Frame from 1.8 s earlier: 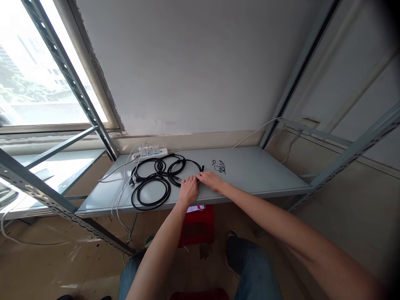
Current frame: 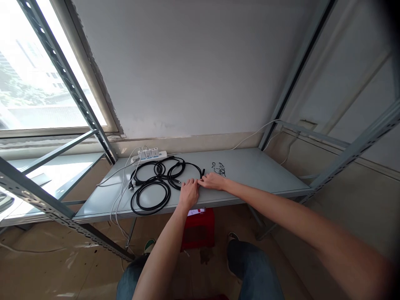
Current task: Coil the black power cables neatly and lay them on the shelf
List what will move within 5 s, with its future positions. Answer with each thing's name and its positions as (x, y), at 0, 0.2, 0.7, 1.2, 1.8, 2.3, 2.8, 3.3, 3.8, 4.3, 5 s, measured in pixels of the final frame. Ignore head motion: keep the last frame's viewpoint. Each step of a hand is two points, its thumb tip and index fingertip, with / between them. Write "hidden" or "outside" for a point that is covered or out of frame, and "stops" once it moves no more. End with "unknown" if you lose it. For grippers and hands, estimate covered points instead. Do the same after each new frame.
right hand: (205, 180)/(201, 182) (204, 179)/(199, 180) (203, 180)/(200, 182) (204, 180)/(205, 183) (204, 180)/(200, 181) (205, 178)/(204, 181) (206, 176)/(206, 178) (206, 179)/(205, 182) (202, 177)/(206, 182) (239, 169)/(237, 172) (236, 168)/(237, 169)

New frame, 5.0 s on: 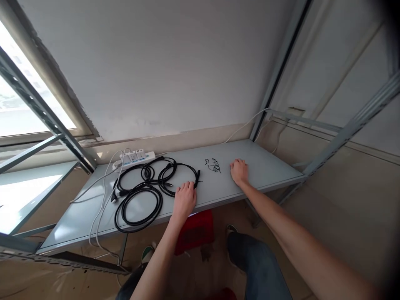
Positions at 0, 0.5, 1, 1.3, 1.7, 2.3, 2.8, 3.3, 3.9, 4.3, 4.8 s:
black power cable coil: (178, 179) (178, 180) (178, 180) (179, 180) (179, 181) (179, 181) (179, 180) (175, 175) (183, 173) (187, 172) (188, 172)
left hand: (194, 189)/(195, 188) (194, 190)/(195, 188) (194, 190)/(195, 188) (195, 190)/(196, 189) (196, 195)/(197, 181) (191, 195)/(189, 180) (189, 195)/(191, 190) (198, 180)/(196, 176) (176, 185)/(177, 185) (190, 184)/(190, 185) (196, 182)/(194, 185)
right hand: (231, 163)/(232, 164) (230, 162)/(230, 165) (229, 163)/(229, 167) (231, 170)/(226, 167) (225, 175)/(226, 168) stops

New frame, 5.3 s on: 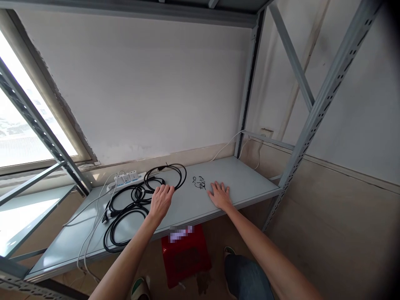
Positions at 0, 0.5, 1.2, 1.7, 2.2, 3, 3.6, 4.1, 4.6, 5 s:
black power cable coil: (166, 178) (163, 190) stops
black twist tie: hidden hidden (205, 184) (207, 179) (181, 190) (175, 195) stops
left hand: (170, 192)/(172, 193) (175, 201)/(172, 204) (176, 200)/(172, 204) (176, 200)/(173, 203) (175, 200)/(174, 202) (173, 200)/(173, 201) (171, 201)/(173, 199) (171, 203)/(175, 200) (175, 201)/(172, 203) (171, 202)/(174, 201)
right hand: (209, 191)/(212, 184) (209, 191)/(212, 185) (206, 187)/(205, 187) (211, 183)/(208, 183) (182, 190)/(181, 191) (178, 195)/(174, 194) (175, 197)/(173, 199) (173, 197)/(170, 200) (177, 191)/(175, 194) (179, 193)/(173, 191)

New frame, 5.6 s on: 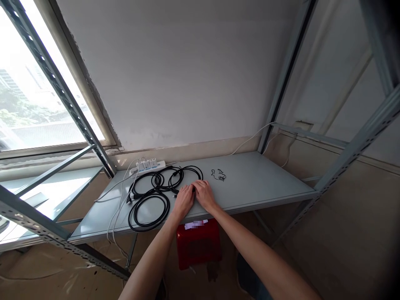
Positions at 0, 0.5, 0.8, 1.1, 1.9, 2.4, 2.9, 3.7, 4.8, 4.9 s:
left hand: (193, 191)/(195, 190) (187, 193)/(192, 191) (190, 190)/(191, 188) (194, 190)/(187, 177) (191, 191)/(190, 189) (190, 190)/(191, 191) (193, 191)/(193, 195) stops
right hand: (198, 187)/(190, 187) (197, 191)/(191, 190) (198, 194)/(192, 190) (202, 191)/(196, 191) (197, 192)/(195, 190) (198, 189)/(194, 190) (198, 191)/(196, 193) (196, 194)/(197, 195) stops

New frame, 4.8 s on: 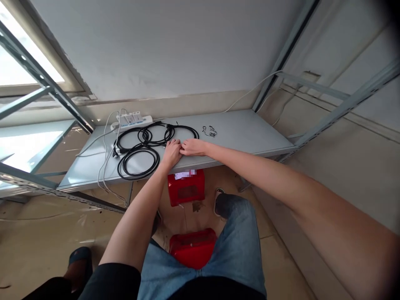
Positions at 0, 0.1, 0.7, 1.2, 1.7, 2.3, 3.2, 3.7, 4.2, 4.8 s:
black twist tie: (182, 147) (182, 146) (183, 143) (187, 141) (186, 142) (186, 143) (183, 145) (186, 146) (188, 146) (190, 145)
left hand: (182, 149)/(183, 152) (182, 149)/(183, 152) (185, 146)/(185, 147) (186, 146)/(186, 146) (186, 146)/(185, 144) (185, 146)/(185, 147) (183, 146)/(184, 148) (184, 147)/(186, 147) stops
right hand: (186, 149)/(184, 150) (186, 148)/(185, 150) (190, 141)/(190, 144) (195, 142)/(190, 142) (193, 144)/(186, 144) (195, 148)/(189, 145) (190, 143)/(189, 146) (192, 146)/(190, 147) stops

